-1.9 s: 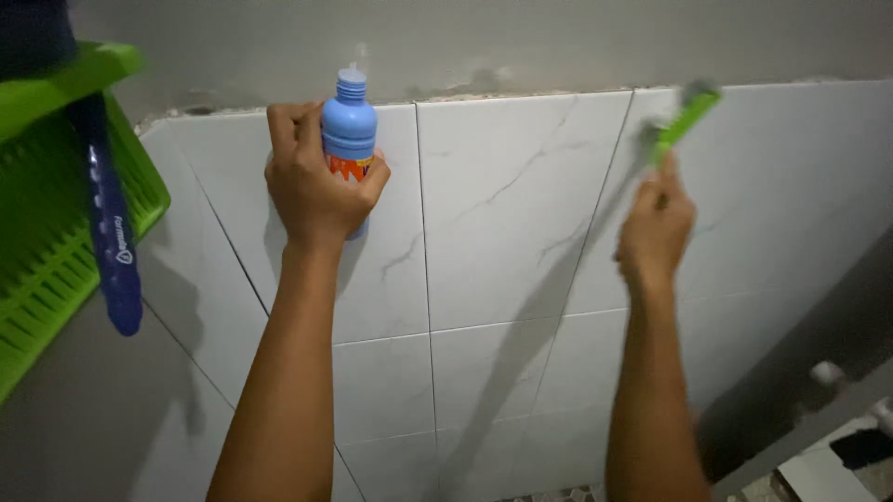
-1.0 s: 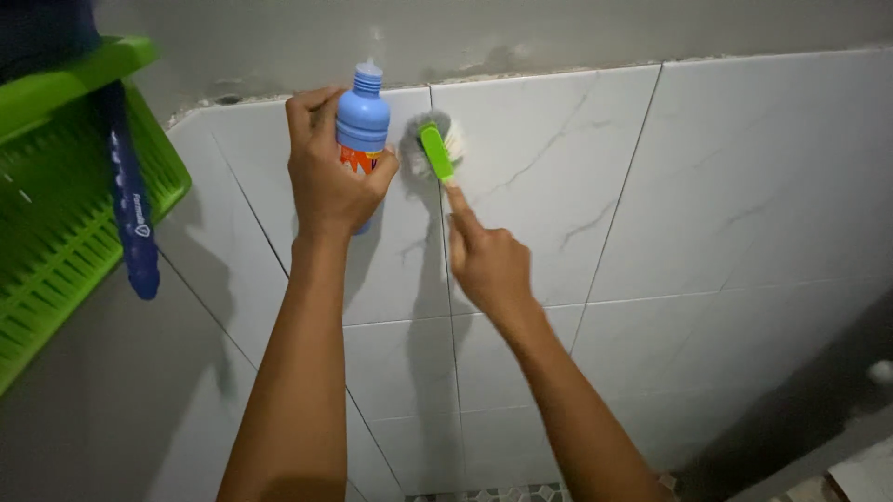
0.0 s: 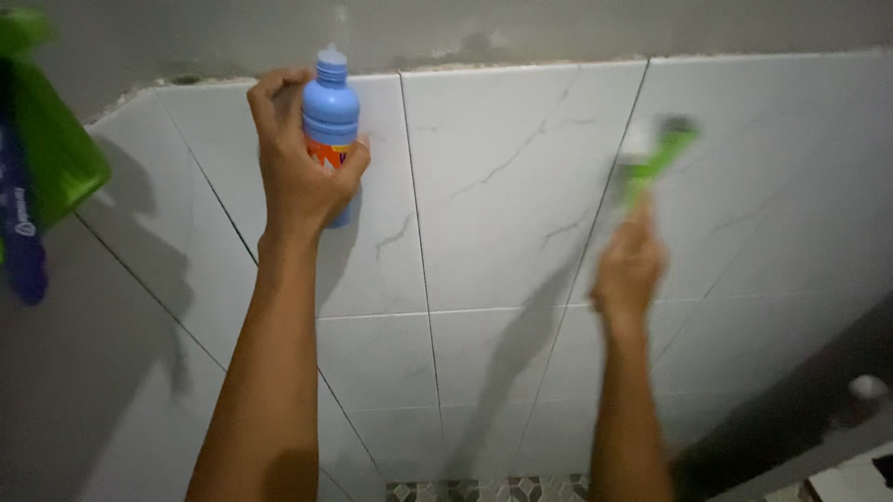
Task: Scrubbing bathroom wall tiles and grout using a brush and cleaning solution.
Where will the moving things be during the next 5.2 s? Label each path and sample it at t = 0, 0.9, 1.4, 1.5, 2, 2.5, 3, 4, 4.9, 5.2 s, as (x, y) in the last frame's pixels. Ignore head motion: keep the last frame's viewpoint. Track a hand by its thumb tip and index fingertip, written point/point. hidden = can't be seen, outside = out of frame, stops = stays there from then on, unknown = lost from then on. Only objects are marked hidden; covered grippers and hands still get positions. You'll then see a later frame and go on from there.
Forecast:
green scrub brush: (640, 190) (441, 251) (436, 245) (438, 271) (429, 173) (422, 116) (450, 137) (447, 270) (477, 127) (478, 280)
left hand: (360, 142)/(317, 77) (361, 136)/(302, 76) (358, 140)/(297, 76) (360, 136)/(296, 75) (353, 141)/(296, 76) (349, 143)/(295, 75) (354, 144)/(299, 82) (355, 141)/(293, 81) (350, 147)/(291, 81) (349, 152)/(296, 91)
right hand: (626, 216)/(639, 191) (437, 292)/(443, 250) (434, 283)/(440, 241) (438, 307)/(442, 266) (430, 225)/(436, 173) (418, 181)/(424, 124) (448, 192)/(453, 140) (447, 308)/(451, 271) (470, 191)/(480, 134) (476, 319)/(483, 277)

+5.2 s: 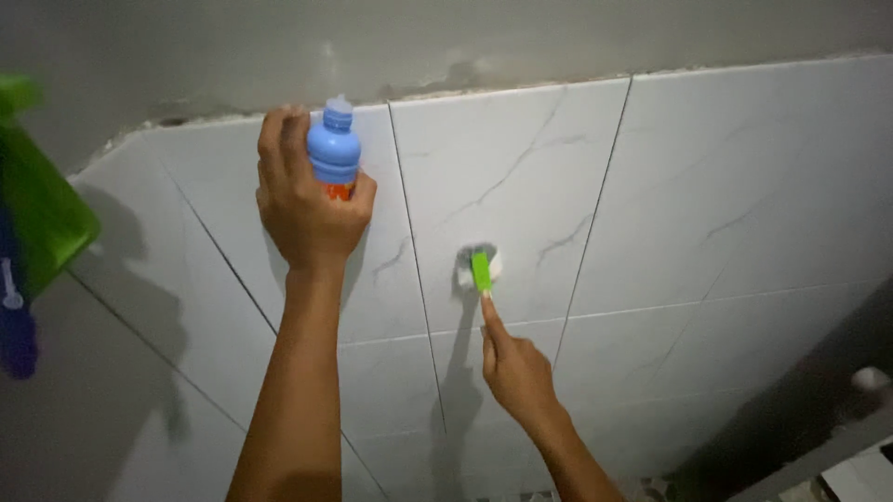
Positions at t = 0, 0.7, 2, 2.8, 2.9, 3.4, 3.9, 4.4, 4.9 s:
blue cleaner bottle: (335, 167) (366, 166) (370, 149) (375, 141) (370, 142) (374, 149) (375, 148) (378, 152) (377, 160)
green scrub brush: (486, 294) (510, 288) (517, 183) (548, 108) (536, 190) (569, 131) (603, 106) (588, 227) (588, 266)
left hand: (354, 172)/(302, 113) (387, 170)/(325, 109) (389, 161)/(332, 104) (393, 160)/(338, 85) (393, 157)/(332, 82) (389, 162)/(334, 86) (390, 161)/(332, 92) (390, 164)/(341, 101) (393, 170)/(340, 107)
right hand: (486, 334)/(491, 291) (507, 324)/(512, 283) (514, 229)/(525, 180) (542, 163)/(554, 106) (533, 235)/(543, 188) (566, 183)/(575, 129) (595, 161)/(600, 117) (584, 262)/(590, 227) (581, 292)/(593, 253)

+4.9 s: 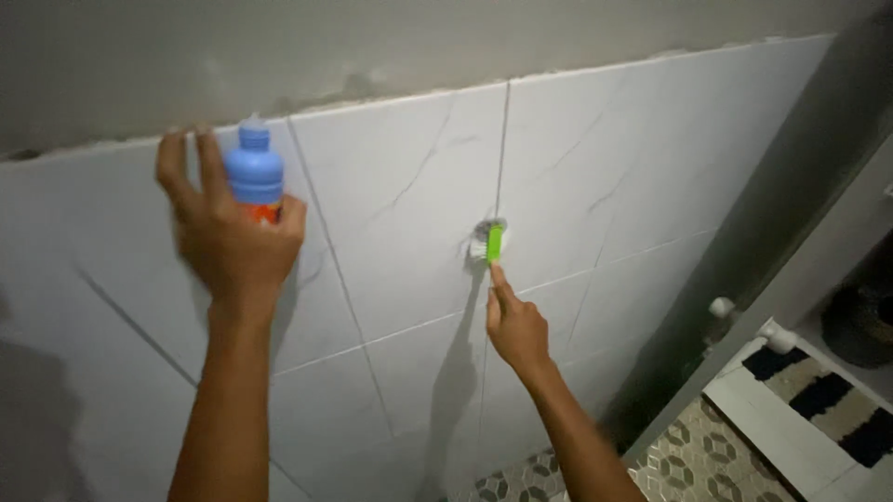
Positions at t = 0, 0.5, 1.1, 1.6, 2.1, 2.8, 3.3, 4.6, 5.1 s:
blue cleaner bottle: (257, 188) (223, 185) (222, 186) (255, 175) (250, 176) (256, 194) (225, 217) (237, 234) (231, 234)
green scrub brush: (494, 264) (492, 241) (450, 133) (472, 127) (377, 190) (406, 211) (554, 191) (401, 370) (421, 327)
left hand: (278, 196)/(201, 136) (252, 195)/(177, 137) (252, 190)/(162, 128) (283, 186)/(201, 112) (281, 193)/(218, 123) (283, 191)/(201, 130) (251, 216)/(242, 201) (262, 226)/(251, 213) (266, 225)/(250, 216)
right hand: (491, 289)/(497, 251) (501, 286)/(500, 243) (457, 197)/(455, 133) (475, 182)/(476, 123) (393, 233)/(393, 182) (413, 258)/(420, 211) (550, 229)/(559, 189) (408, 393)/(398, 404) (431, 361)/(420, 371)

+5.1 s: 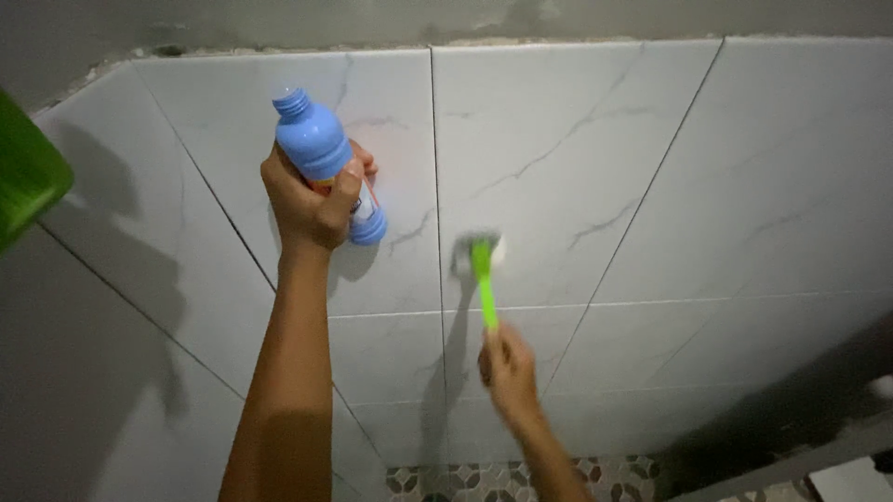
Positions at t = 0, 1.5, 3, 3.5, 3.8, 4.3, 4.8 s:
blue cleaner bottle: (326, 165) (359, 186) (361, 198) (356, 195) (347, 201) (378, 233) (382, 265)
green scrub brush: (487, 296) (525, 291) (637, 140) (584, 290) (614, 208) (609, 192) (567, 319)
left hand: (359, 161)/(347, 149) (383, 182)/(373, 172) (389, 196)/(375, 179) (384, 196)/(368, 180) (383, 192)/(367, 182) (402, 229)/(388, 210) (406, 259)/(398, 257)
right hand: (490, 332)/(477, 338) (525, 327)/(513, 350) (634, 185)/(610, 230) (585, 305)/(573, 340) (614, 244)/(597, 283) (610, 225)/(594, 268) (571, 347)/(555, 371)

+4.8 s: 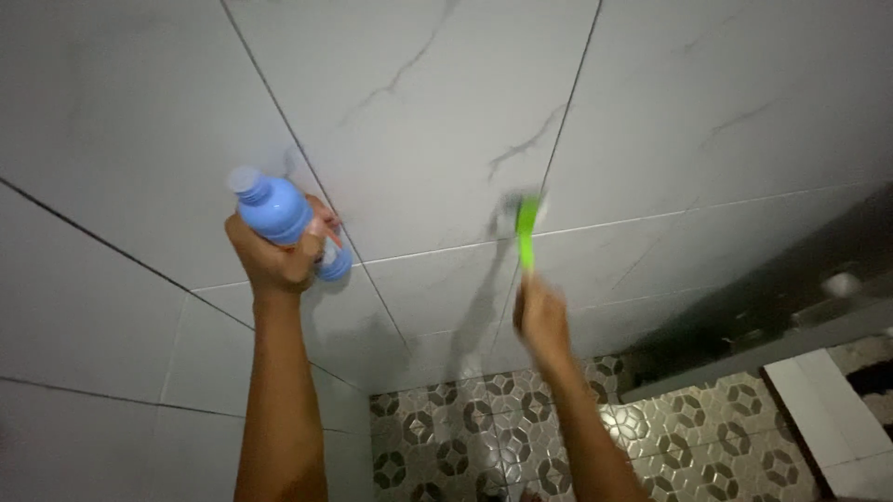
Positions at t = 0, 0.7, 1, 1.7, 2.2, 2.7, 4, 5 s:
blue cleaner bottle: (287, 223) (280, 234) (280, 232) (294, 233) (293, 226) (313, 212) (272, 228) (301, 221)
green scrub brush: (526, 248) (500, 214) (492, 259) (476, 283) (484, 188) (507, 195) (542, 194) (502, 279)
left hand: (316, 213)/(308, 209) (314, 224)/(301, 215) (311, 228)/(299, 218) (323, 229)/(310, 215) (320, 223)/(307, 209) (317, 230)/(305, 217) (301, 229)/(291, 211) (326, 211)/(315, 200)
right hand: (531, 278)/(516, 304) (508, 251)/(499, 285) (499, 286)/(489, 312) (480, 313)/(472, 337) (490, 227)/(478, 265) (512, 233)/(499, 268) (539, 243)/(550, 205) (504, 292)/(507, 261)

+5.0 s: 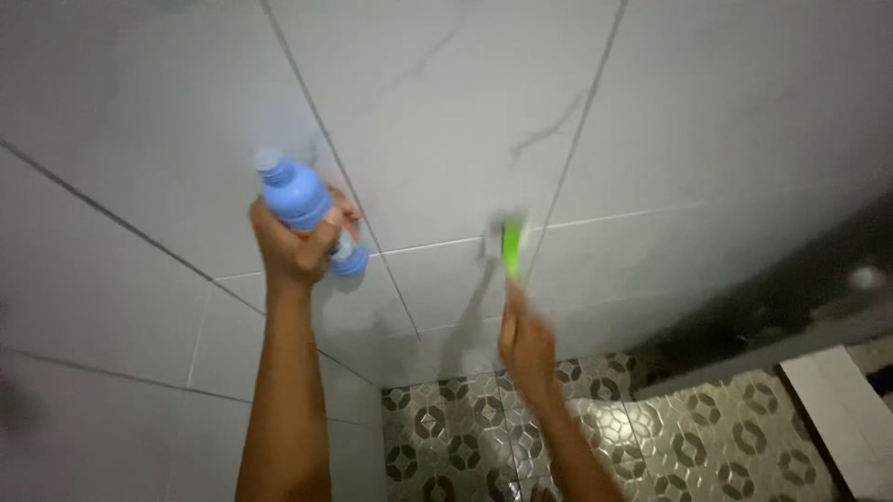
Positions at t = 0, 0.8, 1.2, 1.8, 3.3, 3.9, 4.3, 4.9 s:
blue cleaner bottle: (308, 211) (301, 221) (310, 212) (311, 208) (292, 250) (308, 249) (297, 257) (301, 262)
green scrub brush: (512, 272) (452, 338) (482, 196) (452, 133) (419, 298) (413, 248) (410, 189) (415, 205)
left hand: (334, 200)/(323, 188) (333, 208)/(319, 197) (336, 210)/(325, 193) (343, 209)/(326, 186) (323, 265)/(277, 210) (335, 268)/(309, 225) (320, 281)/(312, 236) (323, 283)/(312, 242)
right hand: (514, 285)/(517, 254) (480, 255)/(488, 219) (478, 242)/(481, 207) (456, 199)/(458, 151) (418, 335)/(422, 306) (407, 295)/(413, 256) (403, 246)/(410, 196) (406, 256)/(413, 209)

